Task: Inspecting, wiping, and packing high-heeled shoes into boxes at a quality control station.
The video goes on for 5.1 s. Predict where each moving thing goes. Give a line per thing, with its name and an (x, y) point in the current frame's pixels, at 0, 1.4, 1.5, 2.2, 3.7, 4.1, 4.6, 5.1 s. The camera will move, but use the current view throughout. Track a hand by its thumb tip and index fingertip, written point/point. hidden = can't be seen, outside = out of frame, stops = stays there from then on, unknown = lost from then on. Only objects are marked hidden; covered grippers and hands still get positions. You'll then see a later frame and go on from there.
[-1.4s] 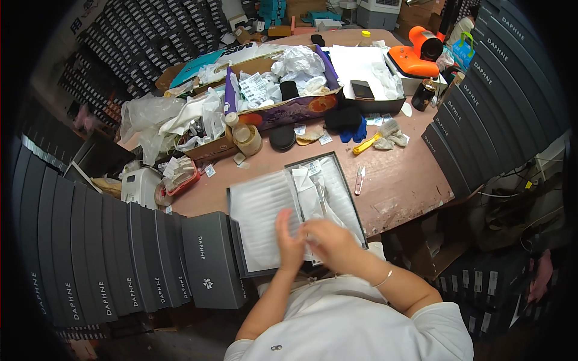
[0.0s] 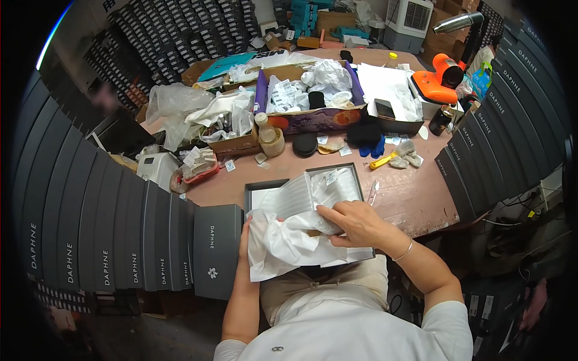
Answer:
glittery pointed high-heeled shoe: (305, 232) (330, 262) (328, 261) (334, 258) (326, 253) (317, 268) (298, 278) (300, 268)
white tissue shoe wrapper: (282, 242) (247, 202) stops
crumpled white paper stuffing: hidden (326, 241) (325, 241) (337, 236) hidden hidden (332, 228) (332, 228)
left hand: (244, 217)/(265, 213) (330, 259)/(315, 237) (330, 259)/(313, 238) (335, 261)/(311, 233) (295, 237)/(300, 215) (279, 219)/(281, 211) (280, 228)/(282, 219) (264, 242)/(288, 234)
right hand: (335, 232)/(325, 206) (318, 249)/(318, 236) (317, 250)/(316, 236) (337, 246)/(335, 231) (298, 235)/(300, 229) (281, 273)/(276, 245) (282, 283)/(281, 254) (264, 254)/(271, 234)

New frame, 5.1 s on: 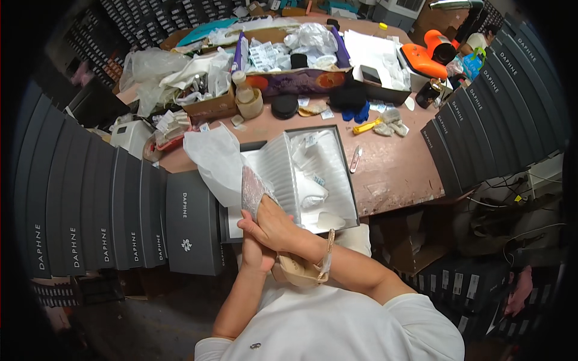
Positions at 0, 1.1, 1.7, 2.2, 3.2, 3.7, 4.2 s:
glittery pointed high-heeled shoe: (278, 236) (280, 228) (282, 223) (274, 220) (282, 221) (286, 227) (288, 227)
crumpled white paper stuffing: (312, 194) (312, 194) (310, 195) (309, 196) (281, 209) (278, 215) (275, 209)
left hand: (238, 209)/(264, 199) (270, 216)/(284, 213) (269, 211)/(286, 204) (279, 214)/(288, 209) (289, 232)/(295, 214) (289, 231)/(289, 214) (290, 228)/(288, 213)
right hand: (238, 221)/(245, 200) (291, 223)/(290, 210) (288, 212)/(279, 195) (312, 202)/(308, 195) (290, 224)/(285, 173) (288, 219)/(273, 188) (278, 206)/(278, 198)

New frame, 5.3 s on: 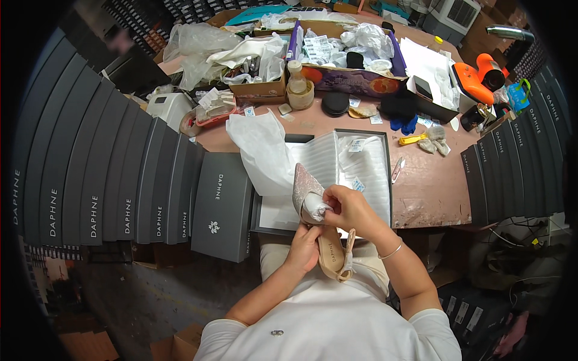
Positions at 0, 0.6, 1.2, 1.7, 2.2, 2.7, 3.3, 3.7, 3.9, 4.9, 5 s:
glittery pointed high-heeled shoe: (322, 227) (317, 232) (321, 232) (318, 228) (282, 180) stops
glittery pointed high-heeled shoe: hidden hidden hidden hidden hidden hidden (368, 174) (392, 166) (373, 175) (348, 188) (338, 181)
white tissue shoe wrapper: hidden hidden hidden hidden hidden (382, 154) (382, 154) (400, 161) (378, 177) (345, 170) (333, 161)
open dark gray shoe box: (363, 179) (363, 179) (363, 179) (363, 179) (363, 179) (363, 179) (363, 185) (381, 169) (366, 181) (369, 196) (369, 196)
white ribbed foam sheet: (336, 164) (336, 164) (336, 164) (336, 164) (343, 176) (356, 181) (328, 175) (346, 152) (334, 175) (387, 233) (387, 233)
crumpled white paper stuffing: (315, 207) (310, 216) (309, 215) (311, 203) (277, 163) stops
left hand: (322, 223)/(319, 209) (319, 223)/(321, 215) (325, 235)/(322, 218) (322, 235)/(326, 222) (355, 200)/(342, 170) (383, 202)/(376, 176) (332, 196)/(325, 184) (351, 205)/(339, 174) (334, 200)/(339, 186) (339, 177)/(355, 177) (331, 172)/(346, 171)
right hand: (327, 213)/(328, 201) (326, 221)/(322, 211) (324, 225)/(320, 213) (309, 206)/(312, 180) (373, 189)/(375, 181) (410, 186)/(406, 182) (388, 190)/(388, 182) (420, 186)/(420, 171) (399, 177)/(392, 164) (373, 167)/(374, 156) (384, 189)/(383, 177)

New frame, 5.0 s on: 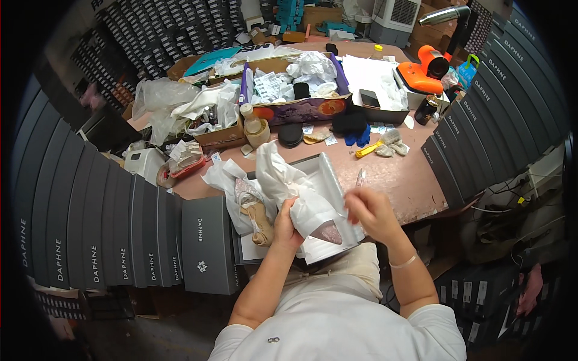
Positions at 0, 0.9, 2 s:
glittery pointed high-heeled shoe: (304, 204) (334, 183) (306, 229)
white tissue shoe wrapper: (294, 188) (298, 165) (337, 179)
left hand: (295, 197)/(308, 194) (206, 133)/(217, 126) (307, 236)/(314, 226)
right hand: (343, 201)/(341, 191) (366, 192)/(371, 167) (312, 213)/(310, 194)

